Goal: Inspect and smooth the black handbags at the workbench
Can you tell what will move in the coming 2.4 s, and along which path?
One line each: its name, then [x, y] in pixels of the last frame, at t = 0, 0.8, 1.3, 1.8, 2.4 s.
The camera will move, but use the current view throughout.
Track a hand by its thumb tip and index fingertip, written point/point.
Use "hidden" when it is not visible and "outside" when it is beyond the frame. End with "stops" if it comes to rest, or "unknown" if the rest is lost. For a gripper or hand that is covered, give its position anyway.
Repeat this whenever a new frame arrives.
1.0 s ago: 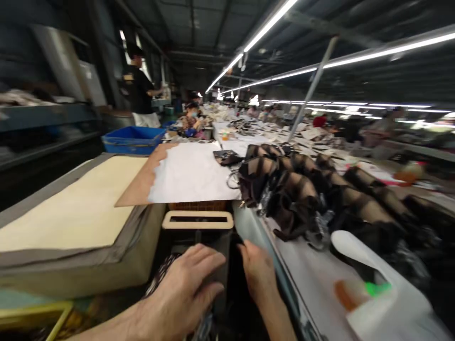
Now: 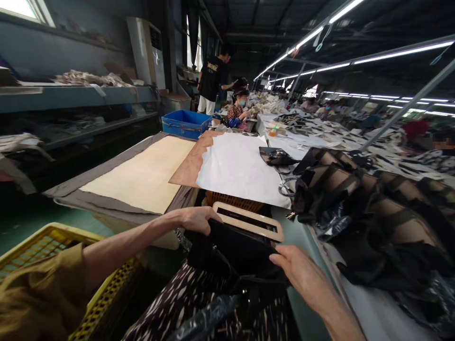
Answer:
black handbag with wrapped handles: [235, 265] [220, 295] [220, 293] [219, 295] [218, 298]
left hand: [205, 237]/[221, 239] [197, 264]/[207, 260] [192, 272]/[204, 265] [204, 254]/[199, 266] [206, 261]/[206, 266]
right hand: [276, 254]/[276, 260] [240, 262]/[244, 278] [233, 263]/[231, 273] [230, 262]/[230, 276] [228, 265]/[234, 283]

